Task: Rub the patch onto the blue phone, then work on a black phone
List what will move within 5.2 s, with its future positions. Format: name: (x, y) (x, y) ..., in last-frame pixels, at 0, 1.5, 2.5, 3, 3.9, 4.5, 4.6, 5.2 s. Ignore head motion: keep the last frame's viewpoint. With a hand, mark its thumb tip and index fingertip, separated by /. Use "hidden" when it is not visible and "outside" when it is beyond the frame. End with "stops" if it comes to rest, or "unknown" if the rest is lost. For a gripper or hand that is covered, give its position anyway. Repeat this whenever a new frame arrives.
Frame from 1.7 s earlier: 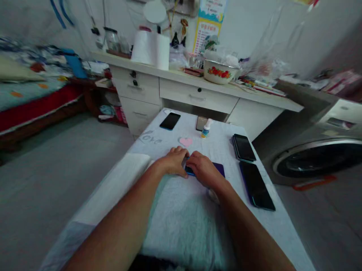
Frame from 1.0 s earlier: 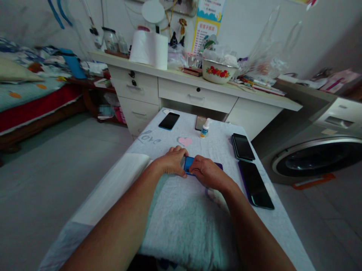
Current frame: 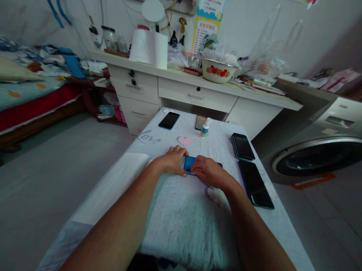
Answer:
right hand: (196, 171)/(192, 175) (190, 156)/(186, 158) (196, 157)/(193, 159) (195, 157)/(192, 158) (196, 173)/(192, 176) (199, 167)/(195, 170) (198, 164)/(194, 166) (196, 156)/(194, 158)

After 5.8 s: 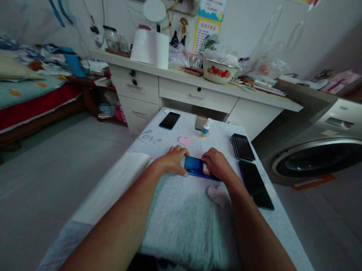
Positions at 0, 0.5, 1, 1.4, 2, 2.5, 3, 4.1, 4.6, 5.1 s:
small orange patch: hidden hidden (199, 164) (198, 165) (200, 167) (201, 167) (202, 166) (221, 165) (220, 169) (219, 160)
right hand: (204, 158)/(202, 160) (202, 160)/(199, 163) (200, 162)/(197, 164) (199, 164)/(197, 166) (202, 165)/(199, 167) (201, 167)/(202, 168) (203, 166)/(203, 168) (220, 156)/(221, 157) (216, 158)/(218, 160) (215, 159)/(220, 159)

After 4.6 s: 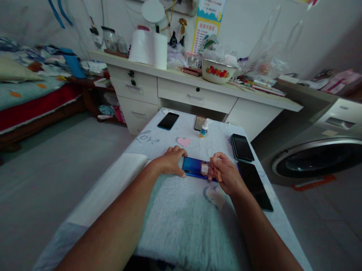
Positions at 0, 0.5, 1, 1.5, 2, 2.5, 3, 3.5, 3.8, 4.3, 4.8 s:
small orange patch: (218, 169) (216, 161) (201, 168) (202, 169) (202, 170) (202, 171) (201, 169) (207, 165) (205, 169) (206, 173) (203, 170)
left hand: (183, 176)/(186, 159) (183, 176)/(186, 159) (183, 176)/(186, 159) (183, 176)/(187, 159) (183, 177)/(186, 159) (183, 177)/(186, 159) (184, 176)/(187, 154) (207, 169)/(202, 162) (203, 169)/(200, 165) (203, 173)/(203, 171) (201, 172)/(200, 168)
right hand: (213, 158)/(216, 161) (213, 160)/(217, 159) (203, 167)/(201, 165) (201, 167)/(199, 169) (204, 170)/(201, 171) (203, 170)/(202, 171) (204, 167)/(202, 167) (207, 166)/(205, 163) (203, 170)/(202, 164) (198, 179)/(199, 171) (197, 176)/(199, 165)

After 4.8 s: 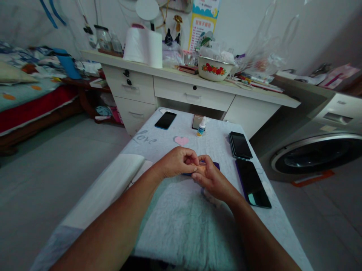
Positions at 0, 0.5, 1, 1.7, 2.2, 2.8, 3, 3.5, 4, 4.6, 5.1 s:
small orange patch: (200, 169) (194, 165) (199, 162) (202, 165) (202, 166) hidden hidden hidden hidden hidden hidden
left hand: (197, 171)/(197, 167) (194, 168)/(192, 162) (192, 159)/(191, 155) (188, 151)/(185, 149) (184, 150)/(183, 149) (188, 180)/(189, 156) stops
right hand: (194, 175)/(196, 164) (196, 168)/(193, 168) (204, 162)/(200, 163) (204, 166)/(201, 168) (204, 168)/(201, 169) (205, 161)/(202, 164) (200, 161)/(197, 163) (202, 162)/(201, 165) (194, 159)/(192, 161) (204, 160)/(204, 163) (197, 159)/(195, 161)

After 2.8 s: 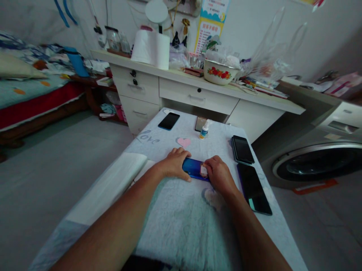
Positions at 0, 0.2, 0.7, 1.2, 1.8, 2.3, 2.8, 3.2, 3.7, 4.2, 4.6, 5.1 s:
right hand: (207, 164)/(204, 167) (202, 163)/(199, 165) (205, 165)/(203, 168) (196, 161)/(194, 163) (206, 162)/(206, 165) (199, 161)/(197, 163) (215, 163)/(213, 166) (206, 162)/(205, 165) (212, 162)/(210, 165) (202, 161)/(200, 162) (215, 163)/(212, 166) (215, 163)/(213, 166)

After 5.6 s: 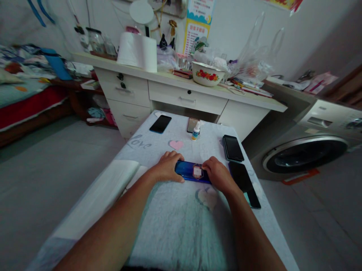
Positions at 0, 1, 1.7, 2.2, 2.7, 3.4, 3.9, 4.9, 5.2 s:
small orange patch: (203, 167) hidden (205, 168) (203, 170) (211, 170) hidden hidden (214, 169) (215, 175)
right hand: (206, 166)/(203, 170) (202, 165)/(199, 167) (207, 167)/(204, 169) (205, 169)/(202, 172) (213, 169)/(210, 172) (205, 165)/(203, 167) (205, 164)/(203, 166) (214, 168)/(213, 170) (217, 175)/(215, 177)

